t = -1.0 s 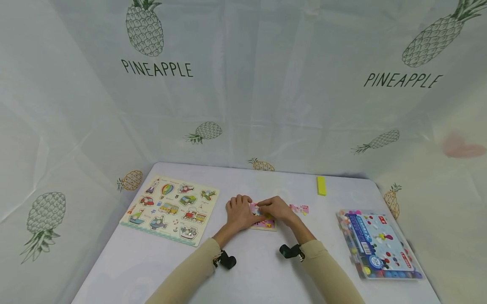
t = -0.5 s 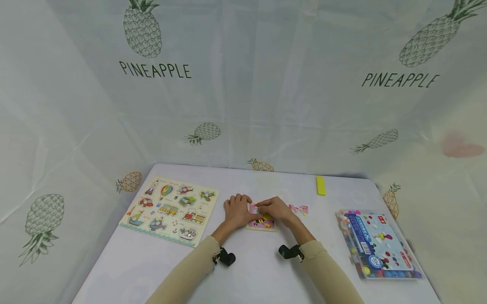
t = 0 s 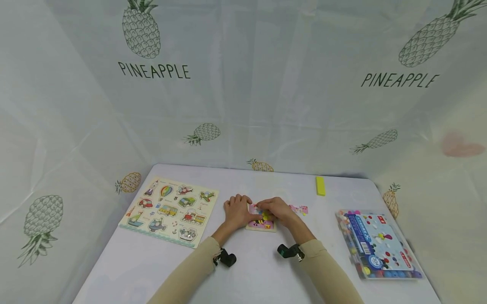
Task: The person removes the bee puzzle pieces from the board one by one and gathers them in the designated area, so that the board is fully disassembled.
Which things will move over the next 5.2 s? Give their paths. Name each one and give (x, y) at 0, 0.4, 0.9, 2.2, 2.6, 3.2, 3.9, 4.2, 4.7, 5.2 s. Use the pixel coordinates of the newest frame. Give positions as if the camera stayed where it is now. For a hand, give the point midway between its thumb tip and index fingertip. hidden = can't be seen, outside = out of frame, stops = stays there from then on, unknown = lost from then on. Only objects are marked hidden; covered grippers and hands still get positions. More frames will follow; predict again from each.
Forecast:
pink corner puzzle piece: (253, 209) (253, 209) (252, 209) (253, 207) (266, 204) (284, 207) stops
right hand: (259, 208) (259, 207) (259, 207) (255, 206) (271, 203) (290, 208) stops

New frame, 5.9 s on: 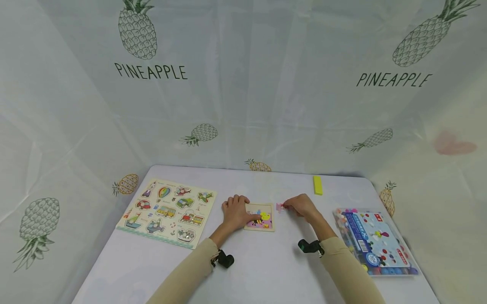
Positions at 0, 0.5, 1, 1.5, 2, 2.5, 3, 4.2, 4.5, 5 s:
yellow bee head puzzle piece: (266, 216) (266, 216) (266, 216) (266, 216) (266, 216) (266, 216) (265, 216) (266, 215) (272, 212) (297, 219)
right hand: (288, 207) (287, 207) (275, 212) (272, 218) (271, 218) (271, 217) (271, 217) (274, 215) (280, 211) (303, 219)

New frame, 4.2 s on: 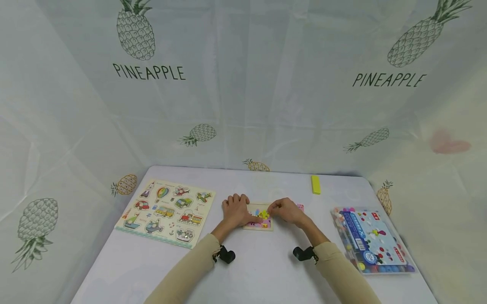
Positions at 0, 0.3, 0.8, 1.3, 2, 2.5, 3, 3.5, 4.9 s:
yellow bee head puzzle piece: (264, 215) (270, 212) (295, 218) (300, 220) stops
right hand: (272, 214) (278, 211) (301, 218) (305, 220) (306, 218) (307, 219) (308, 220) (308, 220) (296, 213)

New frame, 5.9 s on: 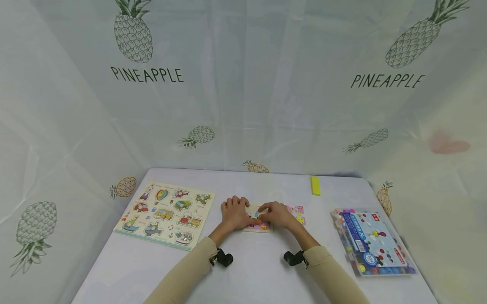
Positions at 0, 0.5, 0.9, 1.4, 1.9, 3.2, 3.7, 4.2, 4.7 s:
striped bee body puzzle piece with blue wing: (257, 217) (257, 217) (257, 217) (256, 219) (257, 219) (271, 212) (288, 219) stops
right hand: (260, 217) (258, 216) (258, 216) (258, 217) (258, 216) (275, 206) (292, 214) stops

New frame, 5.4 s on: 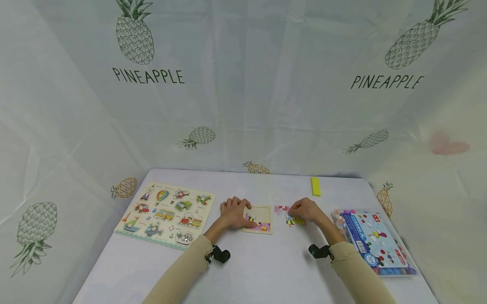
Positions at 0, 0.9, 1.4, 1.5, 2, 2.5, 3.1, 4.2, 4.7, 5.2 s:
pink puzzle piece with striped bee tail: (250, 219) (250, 219) (250, 219) (250, 219) (250, 219) (250, 218) (250, 219) (278, 215) (280, 221) (279, 221)
right hand: (293, 215) (292, 210) (275, 214) (271, 215) (257, 217) (255, 218) (254, 218) (283, 214) (284, 221) (285, 221)

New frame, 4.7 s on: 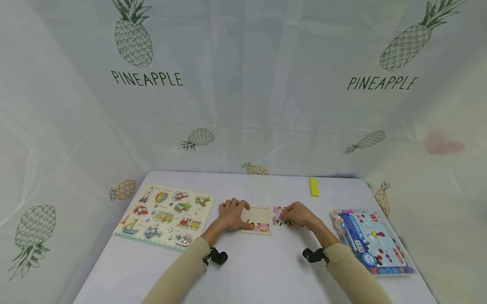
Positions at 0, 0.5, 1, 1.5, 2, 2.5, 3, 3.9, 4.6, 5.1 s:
pink and purple corner puzzle piece: (265, 228) (265, 228) (265, 228) (265, 228) (265, 228) (265, 228) (265, 227) (265, 227) (268, 222) (285, 228)
right hand: (283, 221) (284, 222) (284, 221) (284, 221) (283, 218) (270, 222) (268, 227) (267, 225) (272, 222) (290, 227)

